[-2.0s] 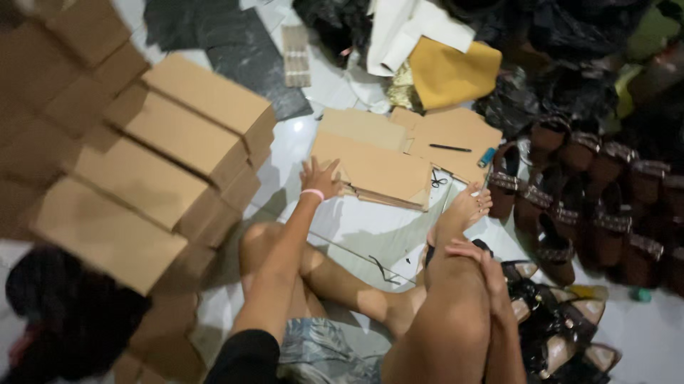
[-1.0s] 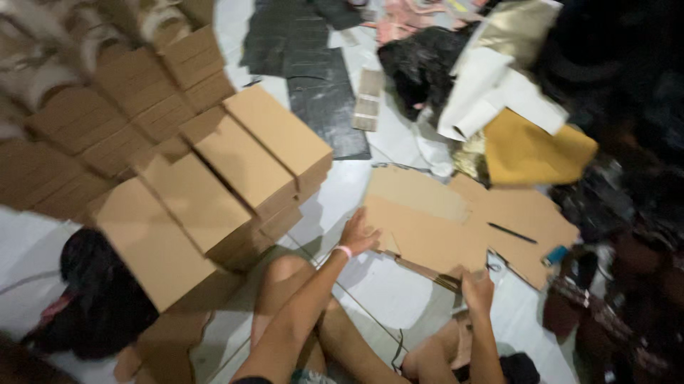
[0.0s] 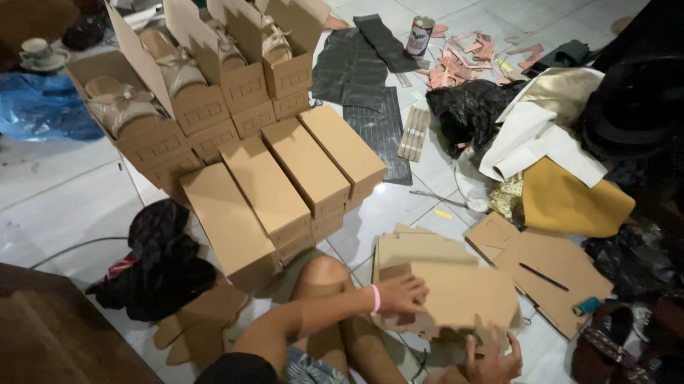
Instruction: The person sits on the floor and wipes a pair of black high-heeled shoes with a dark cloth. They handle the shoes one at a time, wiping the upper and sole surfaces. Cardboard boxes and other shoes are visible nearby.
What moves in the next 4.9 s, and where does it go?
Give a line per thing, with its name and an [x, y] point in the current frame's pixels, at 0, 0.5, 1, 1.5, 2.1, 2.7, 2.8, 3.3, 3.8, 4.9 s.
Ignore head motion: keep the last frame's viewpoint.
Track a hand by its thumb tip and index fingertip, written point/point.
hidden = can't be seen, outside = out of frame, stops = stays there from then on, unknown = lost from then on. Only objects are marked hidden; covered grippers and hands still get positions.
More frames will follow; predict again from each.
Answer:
folding cardboard shoe box: [460, 297] [452, 278] [450, 296] [446, 300] [441, 294] [452, 301] [451, 302] [449, 303] [448, 268] [460, 273]
left hand: [403, 310]/[421, 309] [412, 256]/[404, 232] [412, 289]/[419, 278] [408, 288]/[412, 283] [406, 283]/[414, 283] [419, 290]/[409, 281] [420, 291]/[413, 278] [419, 292]/[416, 276] [419, 225]/[409, 212] [429, 264]/[428, 246]
right hand: [471, 331]/[490, 319] [468, 312]/[483, 309] [450, 302]/[462, 306] [485, 310]/[489, 308] [457, 317]/[460, 312] [477, 314]/[490, 300] [463, 318]/[483, 304] [462, 318]/[484, 301] [473, 314]/[493, 298] [497, 322]/[517, 313]

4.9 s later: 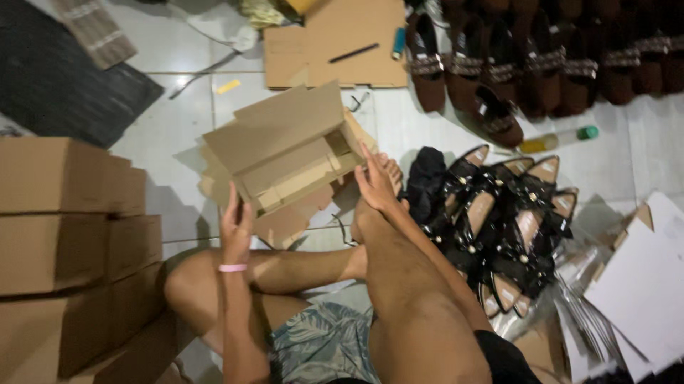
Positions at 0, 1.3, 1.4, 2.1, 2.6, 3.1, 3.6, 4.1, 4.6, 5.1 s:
folding cardboard shoe box: [291, 157] [263, 122] stops
black pointed mule with pearl bow: [554, 229] [554, 229] [551, 226] [564, 180] [429, 168] [330, 196] [319, 194] [319, 214] [341, 215] [316, 184]
black pointed mule with pearl bow: hidden hidden hidden [552, 195] [462, 140] [389, 152] [385, 155] [363, 145] stops
left hand: [252, 199]/[233, 177] [230, 188]/[215, 176] [235, 192]/[217, 178] [316, 215]/[325, 202] [301, 198]/[301, 175] [320, 226]/[302, 184] [299, 222]/[290, 186] [283, 231]/[284, 221] [278, 235]/[279, 231] [329, 193]/[321, 178]
right hand: [354, 168]/[361, 140] [500, 220]/[561, 200] [493, 220]/[554, 200] [534, 202]/[594, 186] [446, 149]/[446, 148] [362, 174]/[365, 163] [364, 180]/[365, 174] [375, 189]/[378, 159] [385, 191]/[383, 179] [376, 219]/[377, 197]

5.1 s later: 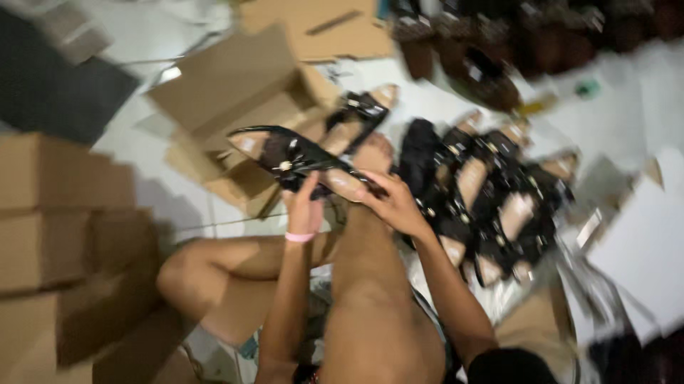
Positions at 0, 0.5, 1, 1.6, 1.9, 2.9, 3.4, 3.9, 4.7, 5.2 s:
black pointed mule with pearl bow: [299, 163] [324, 153] [475, 143] [473, 146] [474, 157] [247, 212] [210, 226] [243, 207] [253, 205] [253, 205]
dark wiping cloth: [417, 158] [417, 158] [417, 158] [433, 151] [403, 140] [313, 226] [303, 205] [419, 101] [377, 137] [379, 121]
left hand: [315, 171]/[308, 157] [333, 160]/[314, 137] [470, 146]/[462, 138] [472, 167]/[463, 145] [406, 149]/[397, 144] [241, 219]/[228, 211] [170, 235]/[173, 225] [214, 209]/[213, 203] [350, 192]/[354, 178] [420, 174]/[409, 163]
right hand: [363, 194]/[363, 172] [507, 214]/[554, 203] [535, 201]/[546, 192] [482, 154]/[492, 117] [498, 160]/[503, 128] [294, 201]/[265, 173] [314, 175]/[314, 162] [472, 101]/[467, 92] [395, 207]/[396, 189] [398, 182]/[410, 158]

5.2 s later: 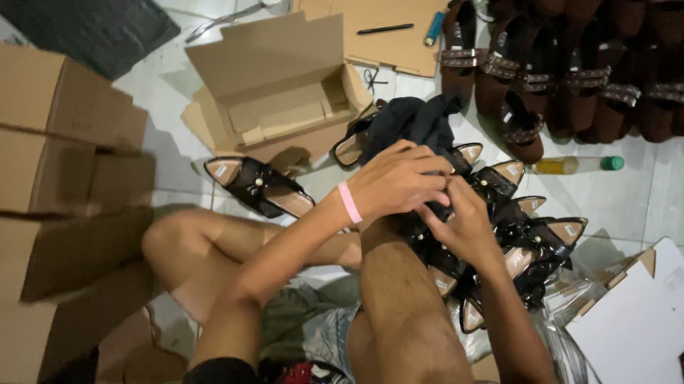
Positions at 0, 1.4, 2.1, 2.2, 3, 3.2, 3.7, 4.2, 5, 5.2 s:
black pointed mule with pearl bow: [260, 188] [276, 183] [271, 185] [269, 186] [271, 194] [303, 186] [311, 170] [343, 167] [347, 163] [355, 163]
dark wiping cloth: [414, 139] [508, 228] [515, 223] [509, 228] [491, 197] [463, 176] [475, 173] [403, 221] [391, 205] [386, 209]
small bottle with green cap: [578, 164] [578, 164] [578, 164] [578, 164] [528, 129] [472, 114] [460, 115] stops
left hand: [442, 205]/[433, 190] [297, 196]/[261, 190] [295, 195]/[251, 194] [288, 194]/[242, 187] [265, 195]/[255, 179] [304, 192]/[299, 178] [315, 187]/[310, 170] [350, 178]/[348, 160] [358, 172]/[367, 161] [362, 178]/[361, 154]
right hand: [416, 206]/[435, 186] [606, 158]/[630, 172] [625, 159]/[621, 176] [624, 163]/[620, 178] [456, 128]/[462, 131] [495, 98]/[507, 104] [498, 134]/[502, 137] [375, 226]/[382, 215] [382, 219]/[375, 211] [385, 219]/[381, 204]

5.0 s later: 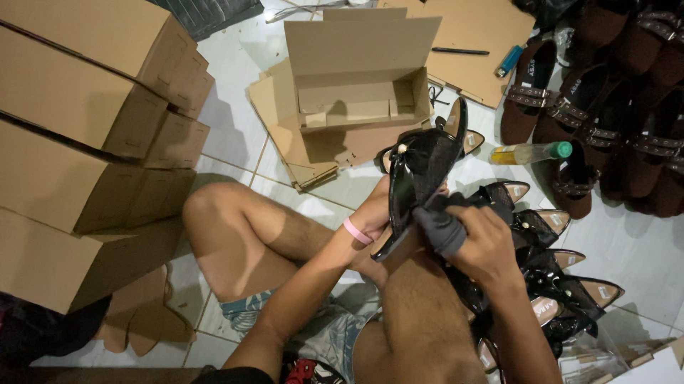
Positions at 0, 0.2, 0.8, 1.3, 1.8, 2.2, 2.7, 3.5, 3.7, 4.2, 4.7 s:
black pointed mule with pearl bow: [420, 176] [426, 178] [421, 182] [422, 185] [432, 184] [442, 200] [449, 202] [449, 199] [452, 203] [462, 208] [463, 210]
dark wiping cloth: [449, 226] [443, 230] [440, 228] [449, 230] [466, 245] [484, 233] [460, 230] [466, 227] [471, 218] [467, 231] [465, 241]
left hand: [423, 186]/[433, 177] [424, 193]/[426, 169] [414, 196]/[415, 164] [413, 199]/[413, 171] [410, 214]/[412, 161] [385, 220]/[417, 171] [387, 223]/[421, 177] [399, 227]/[417, 177] [407, 232]/[422, 182] [414, 237]/[430, 185] [417, 240]/[430, 192]
right hand: [438, 238]/[436, 229] [442, 239]/[444, 223] [439, 255]/[441, 240] [447, 253]/[447, 236] [465, 261]/[471, 246] [474, 232]/[489, 223] [467, 247]/[471, 233] [470, 258]/[476, 244] [477, 244]/[486, 225] [477, 252]/[480, 235] [484, 260]/[483, 245]

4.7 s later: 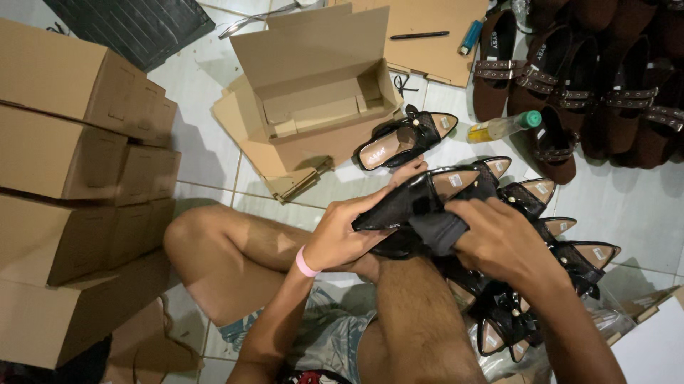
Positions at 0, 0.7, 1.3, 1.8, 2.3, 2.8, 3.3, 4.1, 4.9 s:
black pointed mule with pearl bow: [411, 203] [398, 189] [407, 200] [405, 194] [327, 195] [367, 211] stops
dark wiping cloth: [441, 227] [473, 220] [456, 219] [445, 220] [527, 232] [490, 224] [428, 216] [417, 194] [446, 206]
left hand: [391, 234]/[395, 185] [380, 215]/[380, 181] [388, 226]/[396, 191] [384, 220]/[384, 182] [298, 201]/[301, 173] [391, 225]/[394, 191] [397, 239]/[372, 216] [433, 202]/[419, 160] [336, 157]/[336, 154]
right hand: [462, 243]/[458, 228] [471, 226]/[480, 209] [430, 224]/[450, 213] [414, 235]/[433, 223] [579, 273]/[613, 237] [523, 254]/[513, 268] [453, 256]/[457, 242] [476, 225]/[482, 218] [573, 256]/[575, 254]

